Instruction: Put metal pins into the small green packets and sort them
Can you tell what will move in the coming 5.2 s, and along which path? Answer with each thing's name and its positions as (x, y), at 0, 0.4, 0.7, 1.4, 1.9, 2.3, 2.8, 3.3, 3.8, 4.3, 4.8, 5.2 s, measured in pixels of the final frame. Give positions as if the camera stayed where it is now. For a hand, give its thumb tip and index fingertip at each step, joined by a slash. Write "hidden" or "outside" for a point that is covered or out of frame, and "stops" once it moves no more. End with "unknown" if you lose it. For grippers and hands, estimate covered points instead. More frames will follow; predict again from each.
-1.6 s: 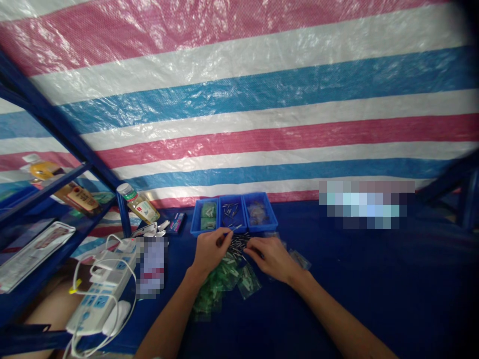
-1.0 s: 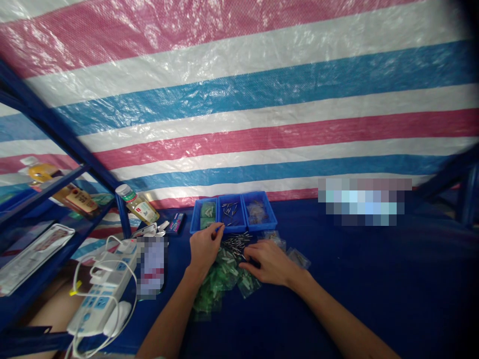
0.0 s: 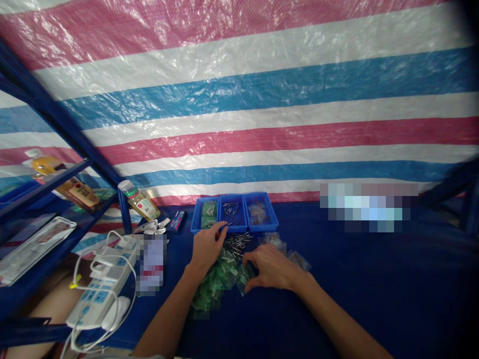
small green packet: (246, 280) (246, 277) (248, 269) (244, 242) stops
left hand: (226, 229)/(227, 224) (230, 232)/(232, 227) (235, 239)/(237, 237) (241, 248)/(239, 251) (239, 245)/(234, 254) (241, 246)/(237, 252) (242, 249)/(239, 252) (242, 248)/(241, 247) (241, 246)/(238, 247) (237, 245)/(246, 239) (235, 241)/(245, 236) (239, 243)/(240, 238)
right hand: (246, 294)/(245, 268) (246, 292)/(243, 265) (244, 283)/(250, 271) (243, 249)/(247, 246) (242, 247)/(246, 250) (243, 246)/(243, 246) (245, 245)/(247, 253) (246, 245)/(252, 254) (246, 245)/(248, 248) (249, 242)/(251, 248) (253, 236)/(251, 235) (248, 241)/(251, 246)

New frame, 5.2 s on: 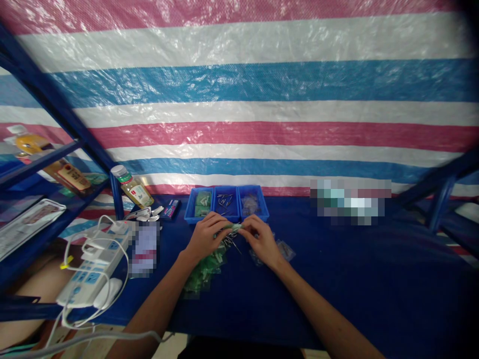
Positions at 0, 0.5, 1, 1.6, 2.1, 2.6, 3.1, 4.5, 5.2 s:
small green packet: (234, 228) (234, 224) (233, 229) (234, 229) (233, 227) (234, 223) (235, 226) (233, 222) (203, 201)
left hand: (231, 231)/(232, 226) (226, 228)/(235, 223) (228, 229)/(230, 227) (223, 229)/(236, 225) (228, 228)/(230, 225) (225, 227)/(234, 224) (228, 228)/(230, 226) (226, 224)/(223, 224) (203, 196)/(206, 193)
right hand: (239, 229)/(241, 233) (242, 227)/(245, 218) (239, 229)/(238, 229) (242, 226)/(243, 224) (240, 228)/(239, 230) (243, 224)/(243, 220) (240, 227)/(240, 225) (240, 226)/(242, 230) (244, 221)/(245, 227)

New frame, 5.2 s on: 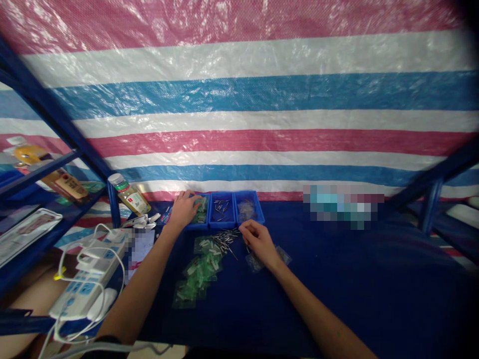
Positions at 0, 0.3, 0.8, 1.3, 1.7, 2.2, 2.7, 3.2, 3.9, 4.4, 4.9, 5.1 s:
left hand: (200, 203)/(202, 200) (203, 206)/(206, 205) (204, 204)/(208, 199) (227, 241)/(231, 238) (227, 242)/(230, 242) stops
right hand: (240, 228)/(241, 234) (230, 245)/(230, 247) (234, 244)/(233, 246) (237, 236)/(233, 239) (234, 240)/(229, 241) stops

